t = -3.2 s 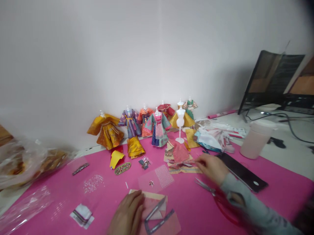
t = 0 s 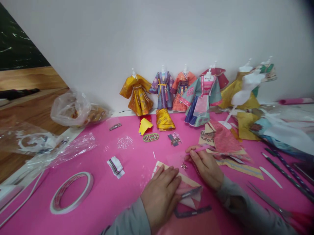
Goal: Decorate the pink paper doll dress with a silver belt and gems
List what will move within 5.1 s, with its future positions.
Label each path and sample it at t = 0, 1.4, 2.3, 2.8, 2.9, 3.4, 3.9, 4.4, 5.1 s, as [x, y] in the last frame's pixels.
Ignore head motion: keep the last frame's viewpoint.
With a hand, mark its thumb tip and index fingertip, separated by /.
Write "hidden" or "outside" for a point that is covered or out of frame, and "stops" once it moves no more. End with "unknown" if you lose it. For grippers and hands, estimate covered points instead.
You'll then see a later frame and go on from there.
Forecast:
pink pen-shaped gem picker tool: [197, 150] [192, 151] [208, 158] [201, 199] [200, 198] [196, 203] [193, 204] stops
left hand: [180, 195]/[183, 179] [182, 197]/[184, 181] [180, 195]/[182, 180] [178, 207]/[180, 180] [178, 208]/[180, 180] [175, 212]/[180, 181] stops
right hand: [191, 151]/[187, 155] [186, 156]/[184, 158] [196, 165]/[194, 170] [192, 209]/[190, 213] [191, 210]/[187, 212] [187, 210]/[183, 215] [187, 213]/[182, 216] stops

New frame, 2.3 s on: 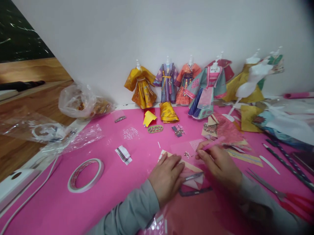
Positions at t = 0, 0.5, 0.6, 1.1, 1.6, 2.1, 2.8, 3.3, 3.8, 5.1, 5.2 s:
pink pen-shaped gem picker tool: [211, 145] [204, 179] [203, 179] [199, 183] [196, 184] [196, 183] [196, 183] [210, 172] [232, 149] [198, 147] [198, 147]
left hand: [184, 178]/[186, 166] [182, 187]/[183, 165] [182, 189]/[183, 166] [179, 192]/[184, 166] [179, 193]/[184, 167] [179, 192]/[184, 167] [178, 193]/[184, 167] [179, 193]/[184, 167] [176, 190]/[184, 167] [174, 193]/[187, 170] [173, 193]/[187, 170]
right hand: [199, 151]/[197, 156] [196, 187]/[193, 191] [194, 189]/[191, 191] [191, 189]/[187, 192] [191, 191]/[186, 193] [190, 190]/[186, 193] [189, 191]/[185, 194] [197, 179]/[196, 187] [217, 149]/[216, 152] [192, 150]/[190, 153] [192, 150]/[190, 153]

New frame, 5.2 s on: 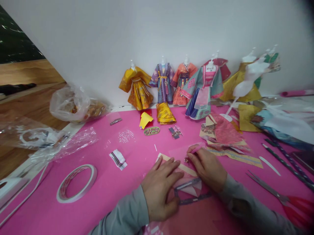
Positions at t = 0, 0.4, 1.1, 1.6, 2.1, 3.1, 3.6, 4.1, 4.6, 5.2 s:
pink pen-shaped gem picker tool: [195, 149] [195, 149] [198, 149] [210, 184] [201, 190] [197, 191] [196, 191] [196, 191] [196, 190] [223, 168]
right hand: [189, 153]/[188, 156] [189, 153]/[187, 156] [191, 153]/[189, 156] [197, 191]/[193, 195] [194, 198]/[188, 200] [191, 196]/[185, 199] [189, 195]/[185, 199] [190, 196]/[184, 199] [190, 195]/[183, 198] [211, 171]/[208, 177]

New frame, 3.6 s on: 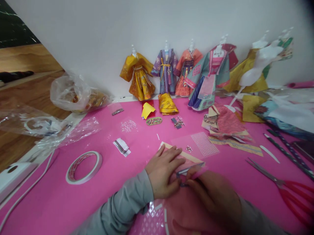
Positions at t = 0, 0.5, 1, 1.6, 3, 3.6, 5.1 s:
pink pen-shaped gem picker tool: [197, 174] [197, 174] [197, 173] [225, 153] [211, 144] [217, 153] [222, 153]
right hand: [191, 177]/[186, 181] [191, 178]/[185, 181] [191, 177]/[185, 180] [213, 155]/[209, 161] [200, 147]/[198, 150] [208, 150]/[198, 148] [202, 149]/[207, 148]

